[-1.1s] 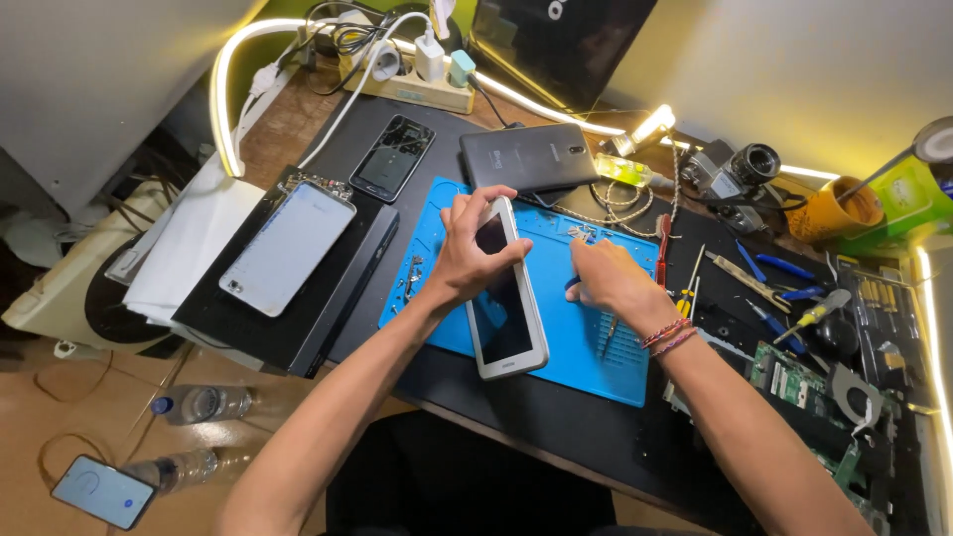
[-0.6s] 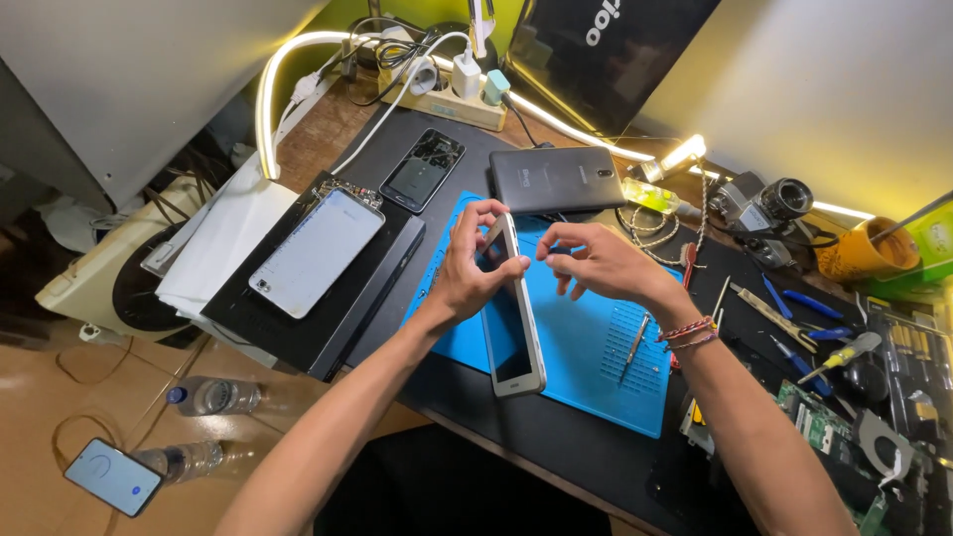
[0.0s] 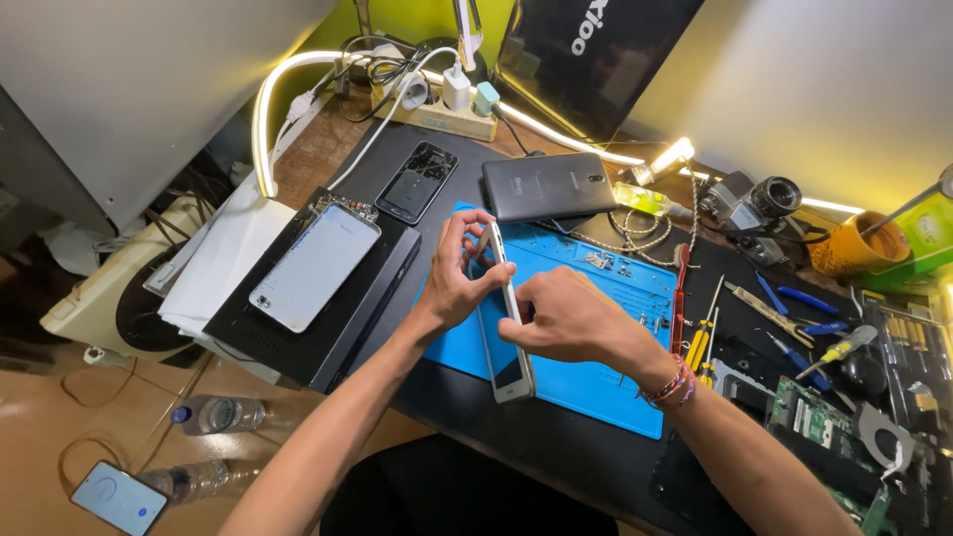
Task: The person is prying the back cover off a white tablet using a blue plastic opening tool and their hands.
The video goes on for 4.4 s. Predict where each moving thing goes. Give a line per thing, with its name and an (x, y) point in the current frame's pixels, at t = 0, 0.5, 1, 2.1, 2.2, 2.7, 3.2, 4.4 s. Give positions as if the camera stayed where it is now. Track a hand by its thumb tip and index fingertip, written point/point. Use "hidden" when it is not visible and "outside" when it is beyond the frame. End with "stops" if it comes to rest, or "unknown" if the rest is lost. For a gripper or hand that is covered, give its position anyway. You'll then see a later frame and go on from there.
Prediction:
white tablet: (503, 313) (534, 289) (529, 289) (534, 292) (534, 292) (540, 295) stops
blue plastic opening pick: (570, 264) (589, 270) hidden hidden hidden (560, 254) (547, 276) (551, 269)
left hand: (514, 267)/(490, 223) (477, 260)/(479, 264) (479, 261)/(485, 262) (467, 279)/(477, 279) (470, 279)/(480, 277) (487, 282)/(494, 282) (487, 279)/(502, 275) (494, 277)/(496, 286)
right hand: (500, 324)/(531, 334) (585, 285)/(588, 284) (549, 286)/(550, 276) (549, 290)/(534, 279) (559, 285)/(537, 276) (562, 257)/(546, 226) (547, 271)/(544, 260) (551, 267)/(555, 259)

